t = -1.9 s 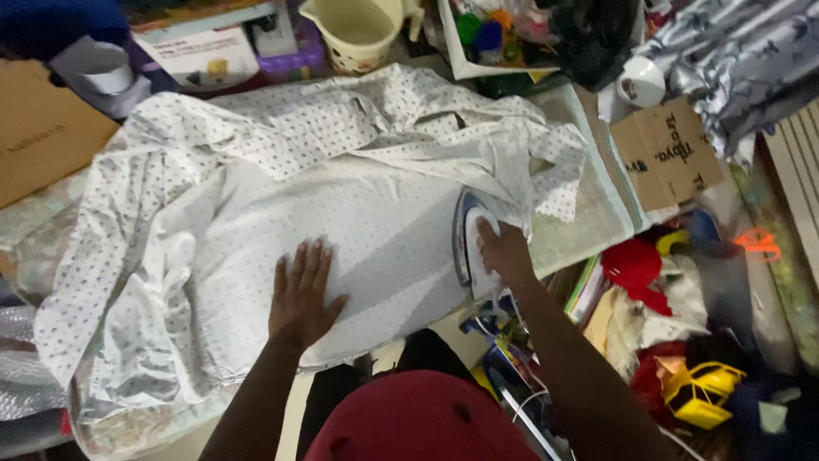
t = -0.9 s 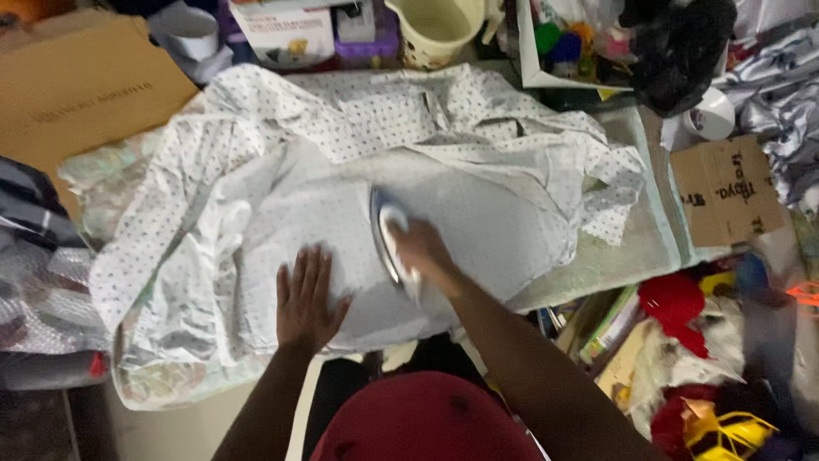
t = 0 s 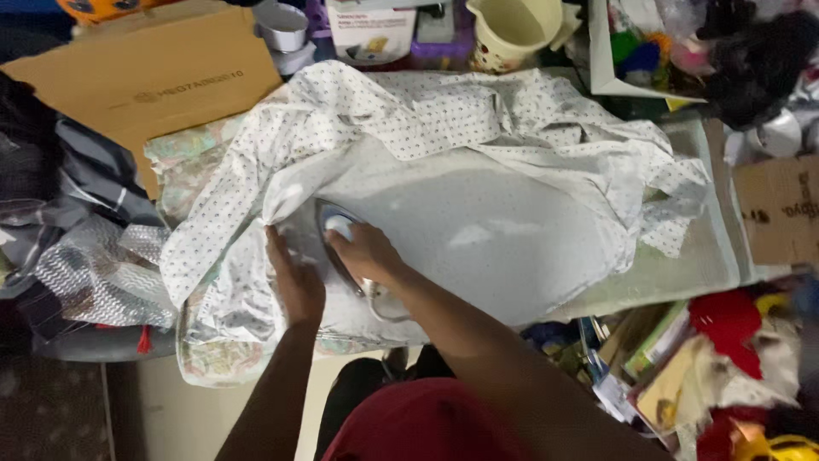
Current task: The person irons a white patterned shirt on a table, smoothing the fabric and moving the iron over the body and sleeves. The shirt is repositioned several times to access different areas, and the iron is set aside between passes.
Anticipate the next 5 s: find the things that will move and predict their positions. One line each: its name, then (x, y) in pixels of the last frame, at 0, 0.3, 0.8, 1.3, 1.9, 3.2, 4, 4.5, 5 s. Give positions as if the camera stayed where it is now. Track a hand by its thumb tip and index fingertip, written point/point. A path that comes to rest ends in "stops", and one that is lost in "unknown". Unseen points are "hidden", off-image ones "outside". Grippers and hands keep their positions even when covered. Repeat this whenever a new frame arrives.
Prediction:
white and blue clothes iron: (344, 246) (388, 257) (539, 261) (566, 247) (549, 270) outside stops
white patterned shirt: (422, 205) (422, 205) (422, 205) (422, 205) (422, 205) (422, 205) (412, 201) (406, 211) (409, 210)
left hand: (300, 270)/(266, 224) (357, 271)/(340, 228) (408, 322)/(416, 272) (408, 321)/(417, 274) (429, 316)/(435, 272) (541, 307)/(561, 287) (514, 228)/(495, 224) (483, 270)/(463, 259) (488, 323)/(460, 299)
right hand: (327, 235)/(347, 260) (389, 260)/(400, 268) (566, 239)/(572, 258) (599, 223)/(601, 242) (585, 264)/(587, 257) (729, 227)/(724, 223) (588, 288)/(583, 281) (613, 269)/(617, 263) (607, 275)/(619, 277)

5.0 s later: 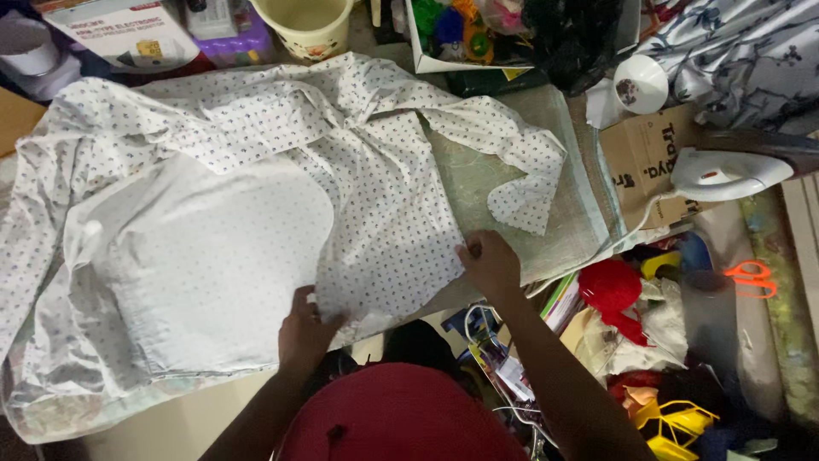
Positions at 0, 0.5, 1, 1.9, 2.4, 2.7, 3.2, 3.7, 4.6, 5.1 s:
left hand: (339, 315)/(314, 295) (334, 335)/(312, 314) (316, 272)/(291, 263) (278, 178)/(276, 163) (367, 235)/(364, 192) (370, 248)/(371, 198) (344, 235)/(325, 181) (366, 323)/(366, 266) (334, 310)/(317, 250) (318, 293)/(299, 238)
right hand: (457, 250)/(471, 250) (453, 258)/(470, 256) (451, 223)/(463, 225) (419, 121)/(425, 113) (418, 139)/(430, 135) (415, 141)/(429, 129) (373, 230)/(392, 179) (367, 283)/(372, 221) (550, 214)/(593, 206) (713, 171)/(737, 167)

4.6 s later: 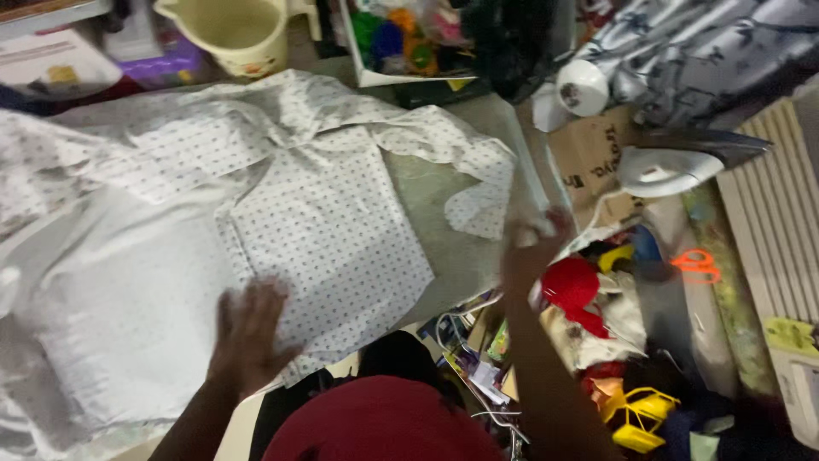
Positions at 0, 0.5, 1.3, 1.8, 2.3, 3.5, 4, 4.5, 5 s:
white and blue clothes iron: (685, 164) (680, 161) (304, 263) (295, 256) (309, 277) (308, 283) (332, 260) (369, 260) (395, 225)
left hand: (307, 345)/(283, 285) (289, 328)/(263, 273) (279, 349)/(240, 272) (278, 341)/(238, 267) (275, 339)/(236, 264) (275, 345)/(235, 269) (276, 345)/(236, 270) stops
right hand: (516, 225)/(557, 214) (663, 170)/(685, 165) (278, 257)/(297, 253) (272, 259)/(298, 261) (280, 282)/(304, 281) (270, 272)/(294, 253) (311, 257)/(338, 255) (342, 238)/(372, 230) (385, 224)/(406, 225)

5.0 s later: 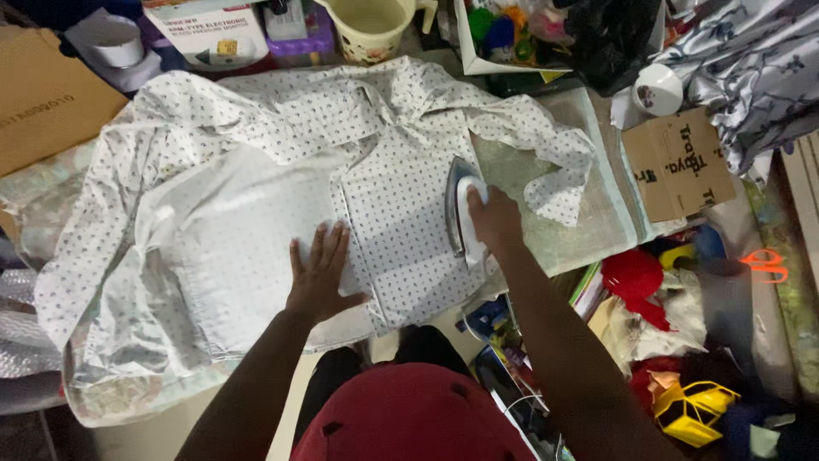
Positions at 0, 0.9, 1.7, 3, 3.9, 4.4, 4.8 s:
white and blue clothes iron: (467, 211) (483, 209) (446, 289) (479, 220) (412, 228) (385, 270) (370, 278)
left hand: (369, 307)/(344, 236) (367, 303)/(343, 232) (367, 309)/(344, 234) (366, 307)/(343, 233) (364, 307)/(339, 234) (327, 250)/(341, 221) (320, 207)/(334, 174)
right hand: (473, 204)/(488, 209) (483, 186)/(495, 190) (458, 318)/(453, 294) (478, 187)/(479, 209) (413, 212)/(420, 218) (379, 256)/(390, 271) (364, 273)/(386, 288)

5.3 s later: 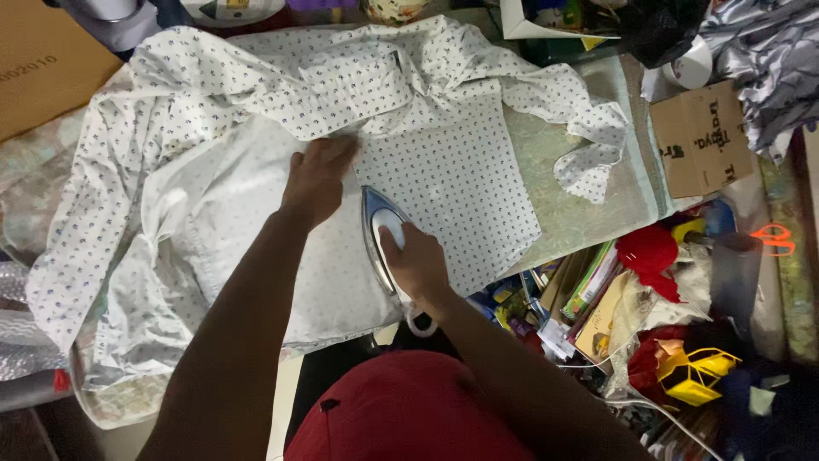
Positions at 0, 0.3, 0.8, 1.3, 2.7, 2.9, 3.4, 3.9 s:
white and blue clothes iron: (388, 241) (381, 228) (406, 259) (465, 249) (504, 198) (547, 188) (571, 226) (788, 221)
left hand: (327, 177)/(354, 141) (337, 171)/(344, 135) (353, 178)/(344, 127) (401, 237)/(390, 194) (371, 217)/(363, 172) (372, 217)/(370, 176) (370, 212)/(365, 172) (476, 262)/(484, 219)
right hand: (382, 230)/(400, 245) (375, 212)/(392, 222) (402, 250)/(416, 254) (446, 224)/(461, 236) (467, 180)/(472, 186) (512, 168)/(519, 177) (528, 203)/(530, 224) (730, 224)/(716, 233)

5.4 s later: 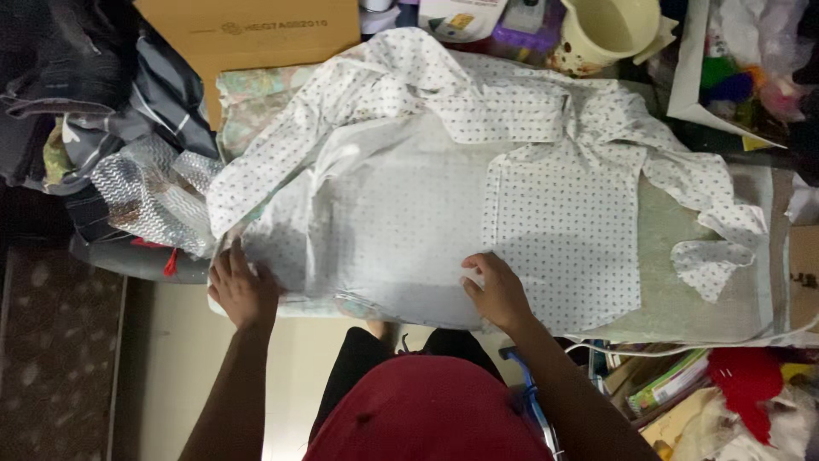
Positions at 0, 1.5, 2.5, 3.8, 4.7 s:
white patterned shirt: (467, 192) (467, 181) (465, 186) (469, 176) (465, 184)
left hand: (259, 262)/(236, 235) (332, 289)/(332, 272) (343, 286)/(330, 281) (433, 328)/(452, 310) (483, 328)/(499, 325)
right hand: (466, 282)/(469, 266) (475, 297)/(490, 278) (482, 310)/(493, 306) (503, 239)/(505, 241) (399, 166)/(405, 162)

